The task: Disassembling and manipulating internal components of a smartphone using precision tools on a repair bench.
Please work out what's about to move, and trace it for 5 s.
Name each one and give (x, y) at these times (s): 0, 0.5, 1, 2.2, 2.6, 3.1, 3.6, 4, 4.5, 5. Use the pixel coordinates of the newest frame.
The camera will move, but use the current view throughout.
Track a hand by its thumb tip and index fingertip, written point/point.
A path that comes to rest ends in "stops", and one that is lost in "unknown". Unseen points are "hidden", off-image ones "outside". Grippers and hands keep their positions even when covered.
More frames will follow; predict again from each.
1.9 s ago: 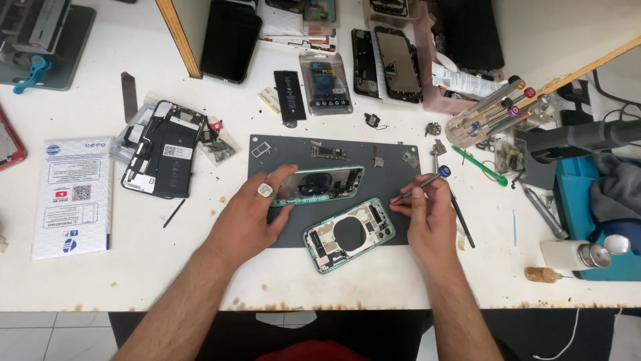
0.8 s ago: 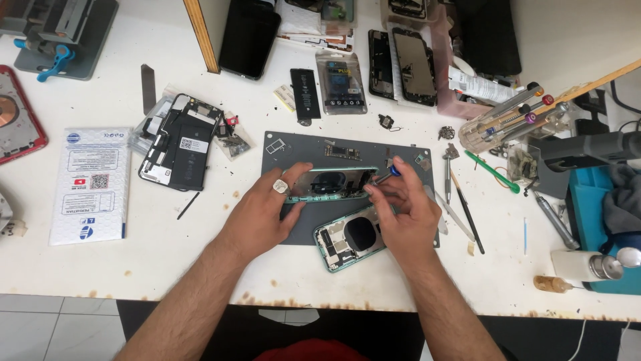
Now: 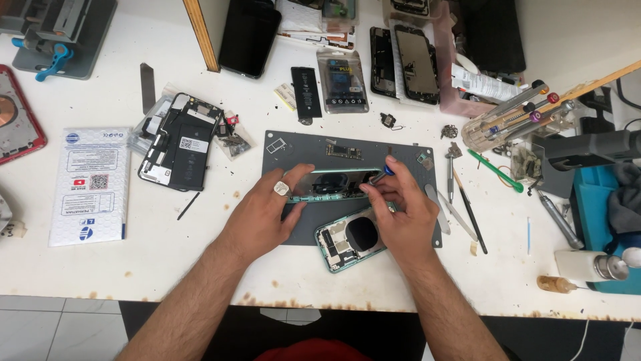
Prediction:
right hand: (369, 188)/(391, 160) (373, 184)/(384, 158) (382, 180)/(388, 155) (383, 180)/(390, 153) (376, 182)/(391, 153) (370, 188)/(386, 159) (374, 187)/(390, 160) stops

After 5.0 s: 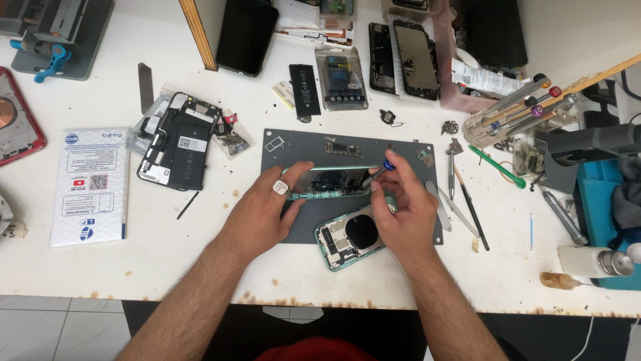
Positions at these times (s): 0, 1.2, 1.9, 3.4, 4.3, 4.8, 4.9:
teal phone housing with black charging coil: (329, 183) (329, 182) (329, 181) (330, 185) (262, 216) (268, 210) (270, 212)
precision screwdriver with blue cap: (376, 175) (383, 174) (453, 188) (465, 192) (467, 196) (458, 194) (457, 194)
left hand: (301, 200)/(308, 163) (301, 200)/(308, 164) (299, 201)/(307, 164) (300, 212)/(301, 159) (251, 249)/(215, 237) (254, 251)/(214, 222) (263, 245)/(227, 208)
right hand: (376, 184)/(389, 154) (376, 186)/(402, 152) (446, 196)/(449, 177) (459, 196)/(466, 182) (459, 199)/(467, 191) (447, 198)/(457, 187) (446, 198)/(456, 187)

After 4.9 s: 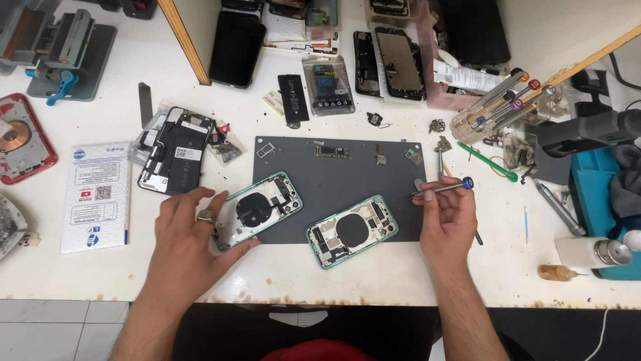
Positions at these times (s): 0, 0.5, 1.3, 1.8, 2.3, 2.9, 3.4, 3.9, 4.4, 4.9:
precision screwdriver with blue cap: (441, 189) (442, 190) (436, 190) (438, 191) (437, 190) (435, 191) (435, 191) (436, 190) (447, 202) (425, 221)
left hand: (254, 244)/(220, 211) (317, 192)/(316, 186) (279, 325)/(283, 331) (316, 267)/(292, 283) (349, 271)/(320, 221) (347, 268)/(312, 227) (343, 264)/(309, 243) (343, 260)/(320, 215) (332, 245)/(326, 212) (330, 244)/(327, 213)
right hand: (430, 193)/(440, 181) (434, 193)/(444, 181) (428, 195)/(438, 183) (432, 195)/(441, 183) (430, 195)/(438, 184) (429, 195)/(437, 185) (429, 195)/(437, 185) (430, 195)/(436, 184) (430, 211)/(460, 180) (410, 231)/(450, 203)

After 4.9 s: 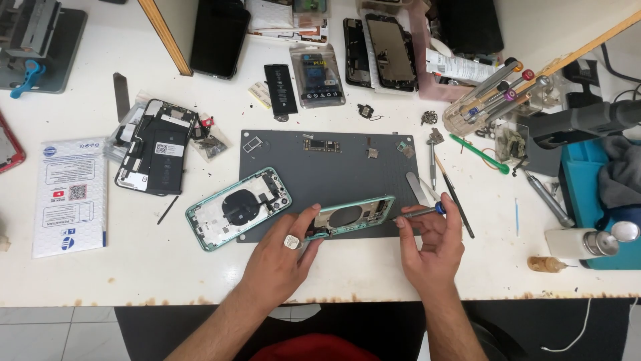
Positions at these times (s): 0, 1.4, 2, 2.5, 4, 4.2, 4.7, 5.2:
precision screwdriver with blue cap: (417, 214) (404, 208) (404, 210) (404, 212) (405, 209) (405, 209) (415, 208) (439, 171)
left hand: (320, 238)/(316, 207) (319, 238)/(315, 207) (318, 239)/(315, 206) (319, 239)/(315, 206) (319, 239)/(314, 205) (319, 238)/(314, 205) (319, 238)/(315, 205) (312, 249)/(292, 236)
right hand: (401, 223)/(442, 195) (393, 218)/(421, 193) (398, 218)/(421, 197) (394, 219)/(419, 198) (399, 215)/(421, 194) (399, 216)/(421, 195) (404, 218)/(441, 188) (426, 178)/(448, 154)

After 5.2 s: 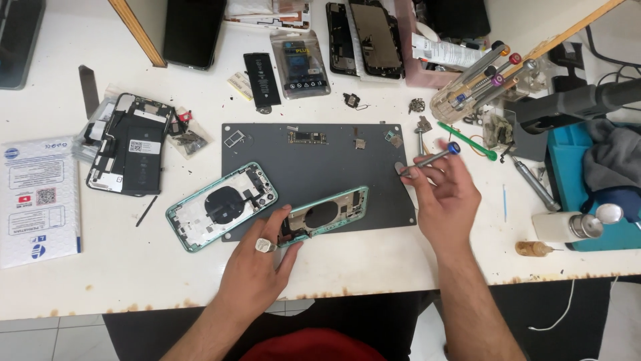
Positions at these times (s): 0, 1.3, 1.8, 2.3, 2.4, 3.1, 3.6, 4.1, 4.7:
precision screwdriver with blue cap: (426, 161) (404, 168) (405, 167) (409, 164) (413, 163) (409, 166) stops
left hand: (299, 246)/(279, 233) (297, 241)/(284, 203) stops
right hand: (413, 169)/(435, 144) (397, 175)/(399, 163) (398, 173)/(401, 163) (402, 170)/(405, 158) (408, 168)/(413, 158) (401, 173)/(405, 164) stops

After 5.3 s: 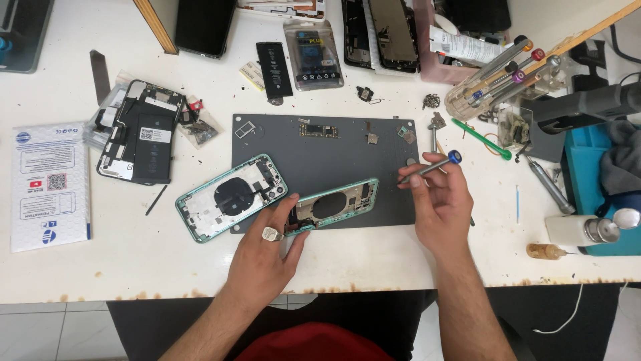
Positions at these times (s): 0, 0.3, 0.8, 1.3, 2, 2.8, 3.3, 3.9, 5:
precision screwdriver with blue cap: (427, 169) (407, 193) (400, 193) (399, 194) (392, 190) (391, 194) (392, 193) (434, 178) (423, 179)
right hand: (416, 177)/(423, 160) (392, 205)/(433, 167) (382, 204)/(419, 176) (381, 205)/(416, 177) (382, 198)/(403, 174) (387, 197)/(403, 178) (388, 201)/(403, 178) (422, 190)/(468, 157) (411, 191)/(450, 163)

